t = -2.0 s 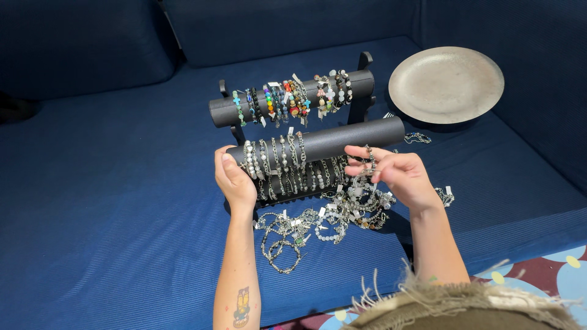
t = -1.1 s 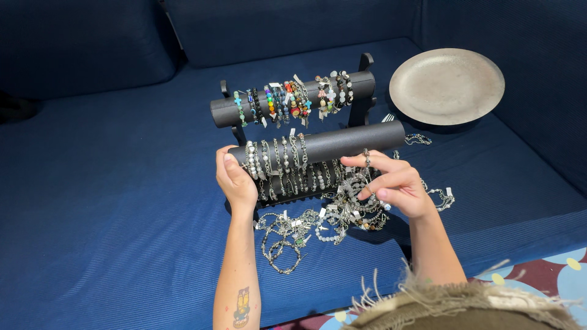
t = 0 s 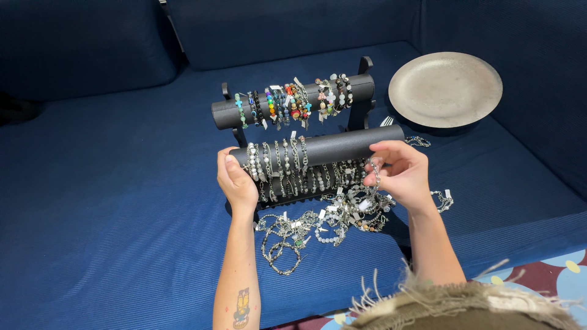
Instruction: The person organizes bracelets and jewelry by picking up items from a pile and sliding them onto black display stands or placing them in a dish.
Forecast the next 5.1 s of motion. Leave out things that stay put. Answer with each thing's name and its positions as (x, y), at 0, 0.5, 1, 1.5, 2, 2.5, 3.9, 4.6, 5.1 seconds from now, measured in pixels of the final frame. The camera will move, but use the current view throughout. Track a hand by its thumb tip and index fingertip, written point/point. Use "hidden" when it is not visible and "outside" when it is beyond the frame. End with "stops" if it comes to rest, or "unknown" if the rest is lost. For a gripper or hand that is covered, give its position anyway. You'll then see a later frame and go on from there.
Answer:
silver chain bracelet with dark beads: (374, 174) (381, 179) (412, 143) (389, 135) (375, 143) (343, 146) (312, 147) stops
right hand: (367, 176)/(372, 149) (373, 171)/(375, 164) (397, 160)/(408, 146) (384, 146)/(397, 131) (375, 146)/(385, 125) (344, 162)/(347, 133) (315, 219)/(321, 216) (296, 243)/(295, 238) (277, 218)/(281, 216)

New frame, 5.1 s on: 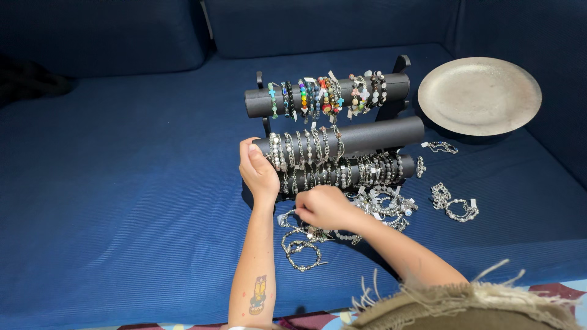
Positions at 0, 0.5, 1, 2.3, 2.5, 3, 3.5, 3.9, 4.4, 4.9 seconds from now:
black display tube: (338, 140) (340, 139) (338, 141) (338, 143) (338, 144) (340, 144) (342, 145) (343, 145) stops
silver chain bracelet with dark beads: (339, 142) (340, 141) (339, 143) (341, 145) (340, 146) (340, 146) (341, 147) (341, 148) (347, 152) (347, 151)
thin silver beaded bracelet: (293, 219) (295, 235) (292, 230) stops
brown beaded bracelet: hidden hidden hidden (389, 224) (390, 212) (447, 147) (439, 138) (442, 140) (410, 149) (370, 155)
right hand: (298, 212)/(302, 210) (295, 215)/(298, 216) (298, 242)/(294, 231) (393, 234)/(393, 227) (400, 213)/(401, 212) (470, 141)/(456, 139) (436, 145)/(438, 131) (438, 146)/(445, 136) (416, 154)/(416, 118) (374, 152)/(369, 134)

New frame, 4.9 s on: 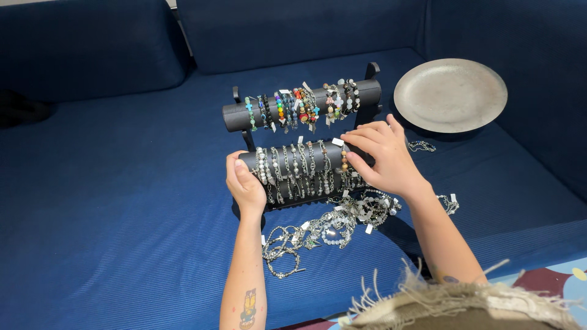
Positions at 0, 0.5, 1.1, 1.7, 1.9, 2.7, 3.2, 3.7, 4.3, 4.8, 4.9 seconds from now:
black display tube: (324, 155) (319, 154) (317, 149) (316, 149) (316, 149) (324, 152) (323, 146) (327, 150) (345, 153) stops
silver chain bracelet with dark beads: (326, 157) (321, 154) (319, 152) (318, 152) (318, 151) (326, 154) (324, 150) (328, 152) (343, 155) stops
brown beaded bracelet: (345, 159) (341, 155) (336, 152) (335, 152) (334, 152) (342, 156) (342, 148) (346, 152) (360, 158) stops
pale bead and chain bracelet: (335, 233) (335, 233) (335, 233) (361, 231) (366, 213) (352, 194) (314, 212) (307, 214) stops
left hand: (236, 160)/(248, 155) (232, 162)/(244, 156) (230, 162)/(243, 156) (229, 162)/(241, 156) (228, 162)/(240, 156) (235, 161)/(247, 155) (236, 162)/(245, 156) (238, 163)/(248, 156) (300, 216)/(303, 214) (309, 220)/(307, 221) (309, 215)/(310, 219)
right hand: (350, 156)/(345, 139) (360, 164)/(360, 137) (348, 241)/(348, 231) (369, 219)/(369, 219) (372, 210)/(370, 207) (353, 200)/(366, 199) (335, 219)/(333, 219) (393, 123)/(388, 116) (409, 123)/(406, 126) stops

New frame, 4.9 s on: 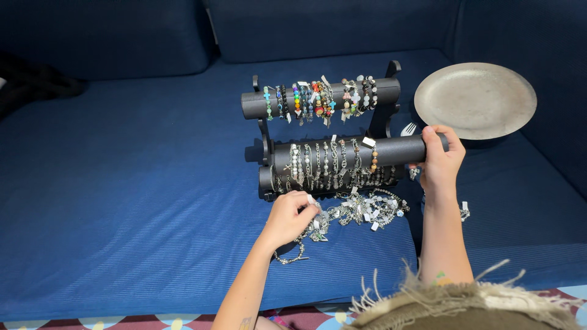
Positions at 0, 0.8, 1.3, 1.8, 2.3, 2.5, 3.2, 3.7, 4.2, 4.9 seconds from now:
black display tube: (359, 152) (360, 152) (360, 152) (361, 153) (360, 153) (360, 153) (363, 147) (361, 152) (351, 153) (337, 155)
silver chain bracelet with dark beads: (357, 155) (360, 154) (361, 153) (361, 154) (360, 154) (361, 154) (365, 147) (361, 152) (352, 155) (339, 156)
brown beaded bracelet: (374, 159) (377, 158) (378, 158) (379, 158) (378, 158) (378, 157) (381, 151) (377, 156) (368, 156) (356, 157)
pale bead and chain bracelet: (313, 207) (298, 196) (267, 192) (277, 174) (281, 164) (280, 166) (285, 151) (286, 160) (276, 165) (266, 169)
left hand: (315, 208)/(316, 212) (290, 194)/(298, 193) (269, 184)/(267, 180) (279, 166)/(272, 158) (278, 150)/(278, 147) (275, 150)/(283, 146) (279, 161)/(275, 156) (281, 160)/(286, 149) (274, 151)/(273, 143) (254, 159)/(262, 152)
right hand: (428, 128)/(424, 130) (432, 128)/(428, 131) (433, 128)/(429, 130) (433, 128)/(427, 131) (431, 129)/(426, 131) (431, 129)/(425, 131) (435, 127)/(429, 131) (429, 128)/(425, 132) (418, 125)/(414, 129) (412, 122)/(401, 128)

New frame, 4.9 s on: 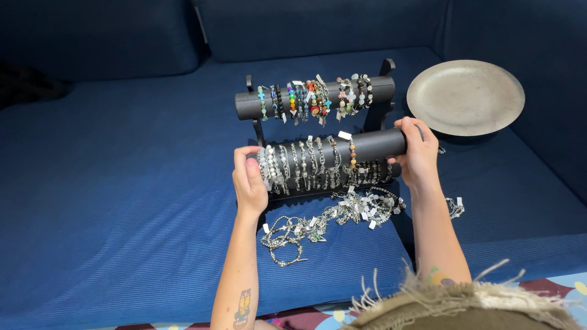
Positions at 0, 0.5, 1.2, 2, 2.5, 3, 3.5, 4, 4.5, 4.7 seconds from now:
black display tube: (334, 152) (330, 153) (323, 151) (327, 155) (336, 155) (346, 151) stops
silver chain bracelet with dark beads: (336, 154) (329, 156) (321, 154) (327, 158) (333, 158) (348, 153) (354, 151) stops
brown beaded bracelet: (353, 154) (346, 155) (337, 152) (343, 157) (351, 160) (364, 156) (370, 153) stops
pale bead and chain bracelet: (263, 168) (261, 170) (253, 172) (258, 173) (262, 173) (275, 157) (281, 153) stops
large translucent bead bracelet: hidden hidden (376, 203) (352, 210) (344, 220) (344, 220) (333, 210) (249, 166) (267, 153) (271, 154)
left hand: (251, 158)/(258, 150) (247, 161)/(254, 155) (236, 163)/(246, 156) (242, 165)/(251, 158) (246, 163)/(257, 156) (338, 212)/(333, 210) (334, 203)/(330, 203) (246, 165)/(245, 153) (268, 161)/(262, 144) (269, 160)/(267, 142)
right hand: (407, 119)/(396, 125) (414, 158)/(412, 156) (371, 209)/(375, 205) (367, 200)/(359, 199) (405, 133)/(399, 128) (422, 133)/(413, 135) (428, 132)/(418, 134) stops

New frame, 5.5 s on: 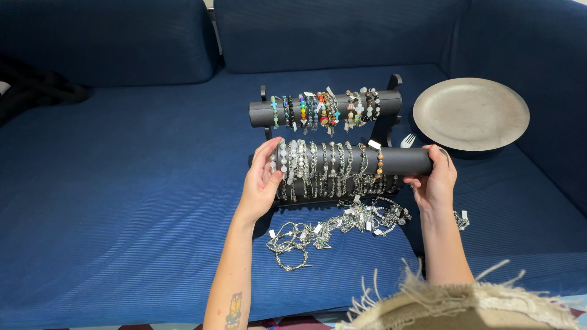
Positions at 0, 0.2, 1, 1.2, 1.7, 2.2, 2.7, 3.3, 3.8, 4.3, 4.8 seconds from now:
black display tube: (360, 160) (357, 160) (350, 163) (350, 160) (345, 154) (342, 143) (344, 145) (346, 141) (346, 145) (344, 146) (344, 139)
silver chain bracelet with dark beads: (363, 160) (363, 160) (353, 164) (352, 162) (347, 157) (346, 145) (347, 146) (350, 144) (348, 146) (347, 148) (343, 143)
brown beaded bracelet: (380, 164) (379, 162) (369, 166) (369, 163) (362, 156) (361, 144) (363, 146) (365, 142) (364, 146) (362, 147) (359, 141)
pale bead and chain bracelet: (293, 159) (291, 159) (285, 172) (284, 169) (281, 163) (279, 148) (287, 149) (290, 146) (289, 150) stops
large translucent bead bracelet: (283, 158) (281, 158) (278, 169) (274, 166) (273, 160) (271, 147) (279, 151) (277, 144) (276, 146) stops
left hand: (284, 169)/(278, 140) (287, 173)/(278, 143) (282, 172)/(278, 151) (275, 169)/(273, 151) (271, 168)/(264, 147) (285, 165)/(267, 130) (295, 162)/(283, 132) (278, 162)/(267, 157) (277, 161)/(268, 151) (286, 165)/(274, 139) (286, 162)/(264, 136)
right hand: (436, 146)/(425, 150) (432, 144)/(420, 149) (423, 142)/(414, 146) (421, 138)/(411, 143) (414, 131)/(406, 136) (414, 122)/(405, 129) (416, 121)/(407, 128) (417, 122)/(408, 129) (415, 124)/(406, 131) (414, 125)/(405, 131) (412, 128)/(403, 128)

